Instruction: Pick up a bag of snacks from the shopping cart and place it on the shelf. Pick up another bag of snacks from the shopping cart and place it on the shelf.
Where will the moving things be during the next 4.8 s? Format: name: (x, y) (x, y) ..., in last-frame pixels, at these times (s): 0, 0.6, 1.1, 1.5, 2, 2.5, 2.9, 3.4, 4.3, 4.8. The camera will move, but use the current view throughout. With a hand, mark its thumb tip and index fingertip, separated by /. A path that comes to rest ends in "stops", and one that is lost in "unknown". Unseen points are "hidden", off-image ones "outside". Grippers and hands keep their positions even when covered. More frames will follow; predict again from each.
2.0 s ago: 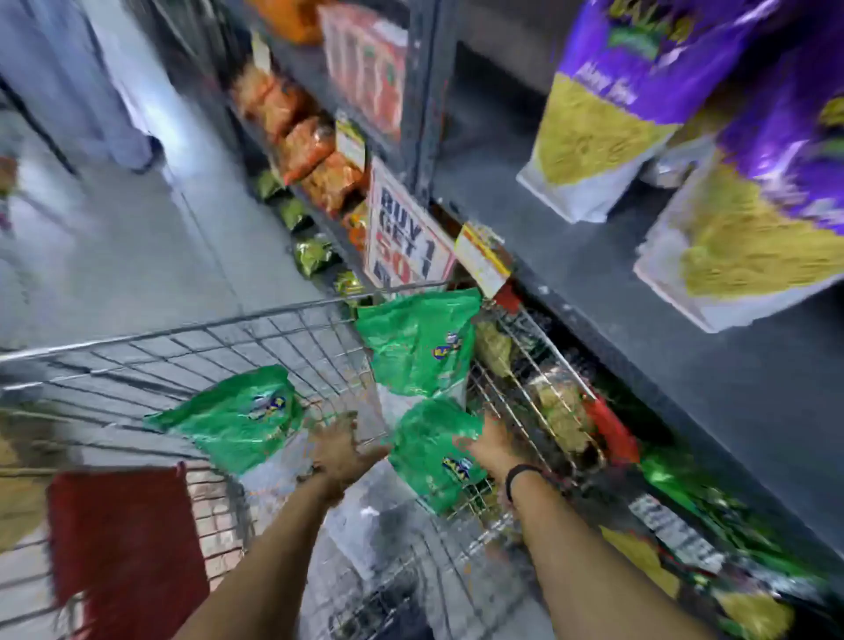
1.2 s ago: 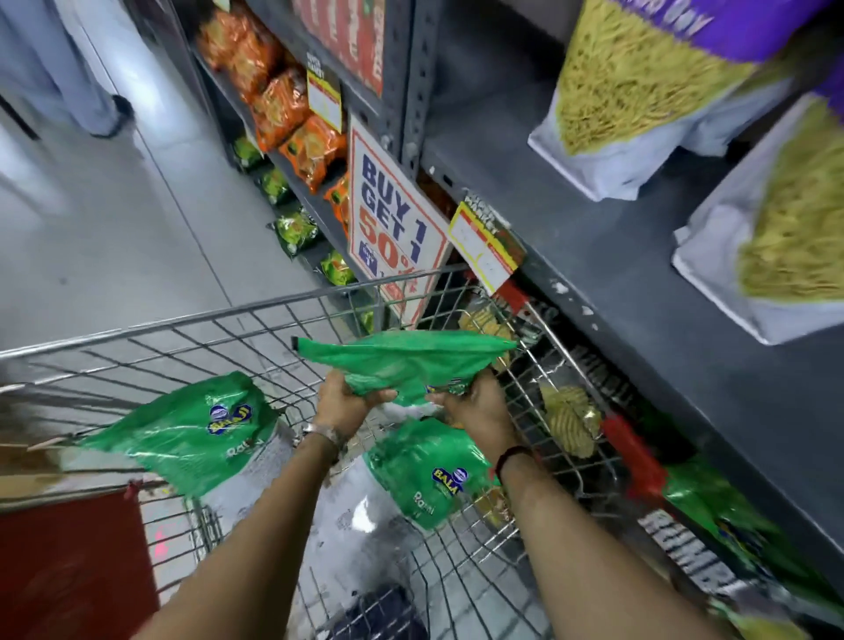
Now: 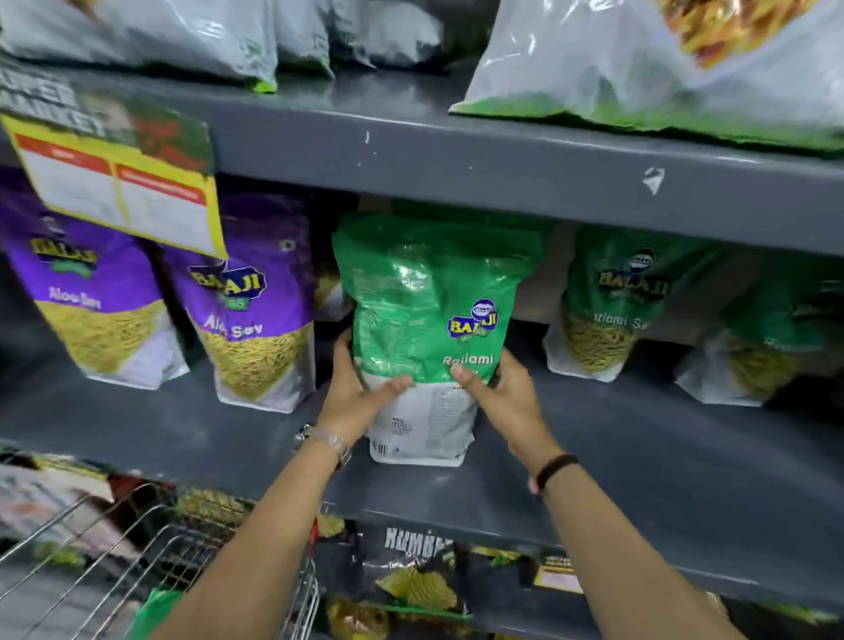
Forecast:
green Balaji snack bag: (156, 615) (156, 615) (156, 615) (156, 615) (156, 615) outside outside outside (641, 374) (663, 404)
left hand: (410, 381)/(372, 329) (422, 408)/(399, 381) (397, 413)/(384, 377) (419, 407)/(376, 362) outside outside outside outside/(65, 600) (593, 447)/(531, 378) (636, 479)/(558, 405)
right hand: (446, 367)/(456, 349) (477, 406)/(475, 371) (452, 420)/(477, 347) (439, 415)/(481, 356) (202, 623)/(225, 570) outside outside outside/(206, 514) (600, 460)/(614, 412) (624, 469)/(635, 418)

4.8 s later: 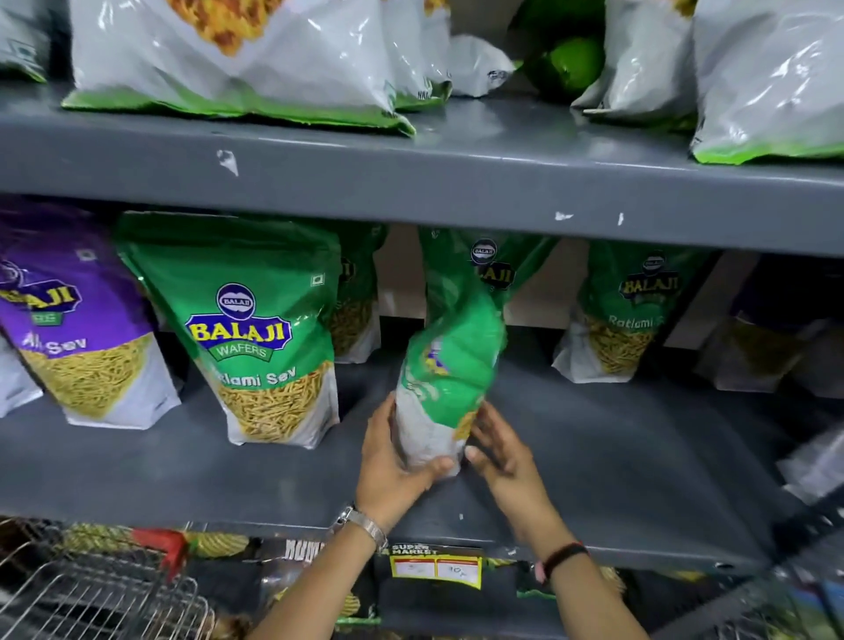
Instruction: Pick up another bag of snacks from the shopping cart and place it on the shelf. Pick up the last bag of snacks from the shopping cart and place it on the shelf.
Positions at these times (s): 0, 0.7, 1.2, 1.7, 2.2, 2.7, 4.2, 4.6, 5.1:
green Balaji snack bag: (446, 383) (431, 349) stops
green Balaji snack bag: outside outside outside outside outside outside (619, 377) (659, 380) (619, 384)
left hand: (455, 459)/(402, 395) (430, 431)/(381, 379) (298, 476)/(266, 442) outside outside outside (622, 460)/(571, 391) (604, 457)/(579, 420) (612, 461)/(572, 404)
right hand: (462, 452)/(469, 401) (426, 448)/(474, 385) (349, 517)/(370, 469) outside outside outside (623, 453)/(638, 401) (673, 457)/(669, 422) (630, 451)/(654, 398)

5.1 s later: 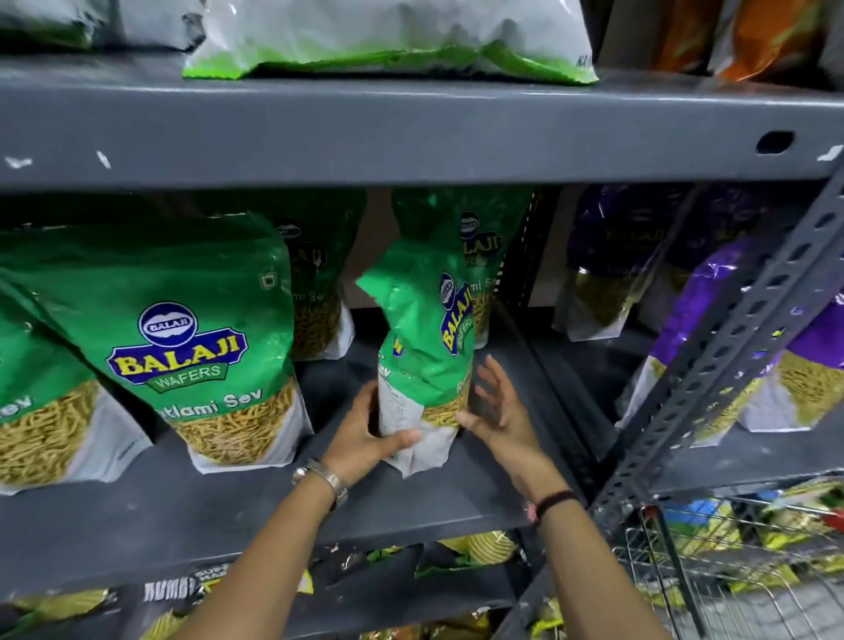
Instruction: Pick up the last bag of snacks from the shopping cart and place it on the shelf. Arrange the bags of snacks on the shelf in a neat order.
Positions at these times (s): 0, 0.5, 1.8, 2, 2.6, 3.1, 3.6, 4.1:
green Balaji snack bag: (46, 399) (46, 399) (46, 399) (46, 399) (46, 399) (46, 399) (57, 358) (70, 366)
green Balaji snack bag: (195, 350) (195, 350) (195, 350) (196, 344) (258, 355) stops
green Balaji snack bag: (426, 354) (434, 338) (512, 340) stops
left hand: (426, 433)/(395, 382) (419, 437)/(385, 382) (246, 496)/(214, 484) (209, 473)/(165, 416) (287, 478)/(240, 419) (36, 487)/outside (41, 498)/(31, 433) (52, 512)/(30, 439)
right hand: (454, 419)/(479, 361) (439, 444)/(478, 377) (329, 485)/(340, 445) (249, 471)/(310, 393) (306, 475)/(331, 414) (152, 506)/(149, 467) (83, 498)/(133, 440) (86, 514)/(147, 446)

